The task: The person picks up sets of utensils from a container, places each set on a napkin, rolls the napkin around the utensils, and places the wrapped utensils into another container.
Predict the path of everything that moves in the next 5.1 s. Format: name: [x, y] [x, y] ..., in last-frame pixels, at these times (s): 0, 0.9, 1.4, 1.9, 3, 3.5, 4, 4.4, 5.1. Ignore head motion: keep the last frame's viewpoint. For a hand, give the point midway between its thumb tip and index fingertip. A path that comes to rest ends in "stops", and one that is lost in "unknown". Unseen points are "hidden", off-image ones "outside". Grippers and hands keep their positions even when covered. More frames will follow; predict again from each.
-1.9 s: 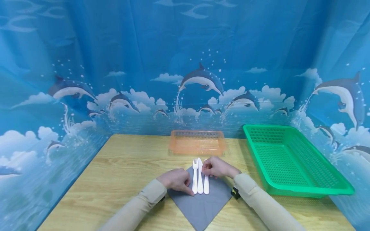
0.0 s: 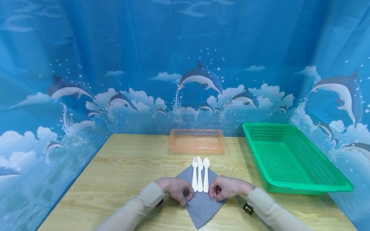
gray cloth napkin: [200, 196] [200, 186] [200, 179] [200, 179] [204, 181] stops
left hand: [183, 204] [188, 193] [190, 178] [189, 175] [201, 181] [206, 181] stops
right hand: [215, 200] [213, 189] [212, 182] [209, 178] [208, 176] [208, 176] [208, 176] [207, 177] [208, 183]

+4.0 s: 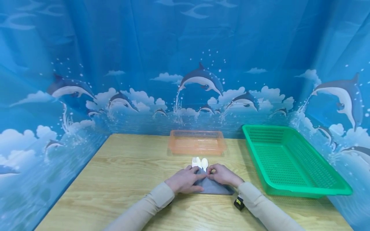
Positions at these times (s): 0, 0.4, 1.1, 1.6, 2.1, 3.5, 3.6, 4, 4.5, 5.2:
gray cloth napkin: [205, 184] [205, 184] [203, 183] [204, 183] [203, 182] [198, 181] [198, 181] [197, 181] stops
white plastic utensil set: [200, 163] [200, 163] [200, 163] [200, 163] [200, 163] [195, 162] [195, 162] [195, 161] stops
left hand: [206, 182] [206, 183] [206, 184] [206, 184] [205, 184] [197, 183] [196, 183] [195, 184] [195, 184] [189, 188]
right hand: [207, 177] [207, 178] [207, 184] [208, 182] [206, 179] [200, 176] [199, 177] [198, 175] [195, 172] [190, 176]

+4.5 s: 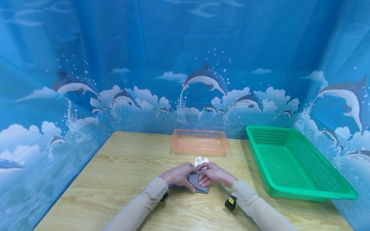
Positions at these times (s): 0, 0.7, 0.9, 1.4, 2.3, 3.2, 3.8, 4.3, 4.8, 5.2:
left hand: [197, 183] [191, 187] [190, 189] [189, 188] [189, 189] [185, 189] [184, 189] [183, 186] [182, 183] [186, 184]
right hand: [198, 172] [192, 176] [192, 175] [193, 174] [197, 171] [191, 176] [190, 182] stops

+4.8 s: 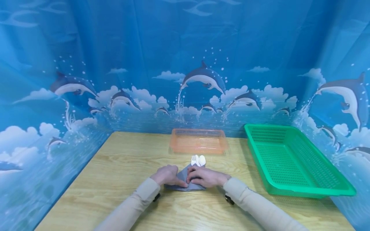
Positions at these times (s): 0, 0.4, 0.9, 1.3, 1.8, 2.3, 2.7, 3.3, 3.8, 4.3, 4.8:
gray cloth napkin: [190, 180] [191, 180] [191, 180] [191, 180] [192, 180] [192, 180] [194, 180] [193, 179] [195, 180] [198, 180] [202, 180]
left hand: [181, 183] [185, 184] [185, 183] [184, 182] [184, 181] [185, 182] [190, 181] [187, 181] [194, 181] [199, 176] [198, 176]
right hand: [188, 183] [189, 183] [189, 182] [189, 182] [190, 182] [191, 181] [192, 180] [191, 182] [193, 181] [196, 178] [200, 170]

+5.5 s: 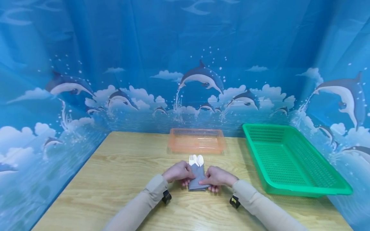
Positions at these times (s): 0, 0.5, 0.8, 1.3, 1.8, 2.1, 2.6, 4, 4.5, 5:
gray cloth napkin: [198, 177] [197, 177] [197, 176] [196, 175] [195, 176] [195, 176] [195, 163] stops
white plastic utensil set: [197, 160] [196, 160] [196, 160] [196, 157] [194, 156] [194, 154] [195, 144] stops
left hand: [193, 178] [195, 179] [197, 178] [195, 177] [194, 177] [194, 177] [199, 167] [201, 164] stops
right hand: [203, 185] [202, 187] [202, 187] [202, 186] [199, 187] [199, 186] [202, 176] [202, 171] stops

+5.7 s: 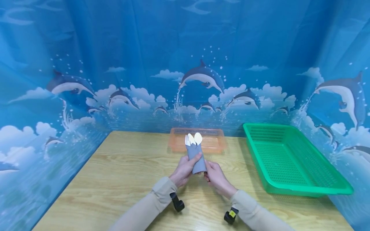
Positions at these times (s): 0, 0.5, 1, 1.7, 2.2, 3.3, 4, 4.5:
white plastic utensil set: [193, 139] [194, 140] [194, 138] [199, 135] [198, 133] stops
left hand: [200, 155] [201, 153] [201, 153] [204, 160] stops
right hand: [202, 166] [202, 163] [203, 162] [201, 164] [203, 157] [205, 141] [206, 145] [208, 146]

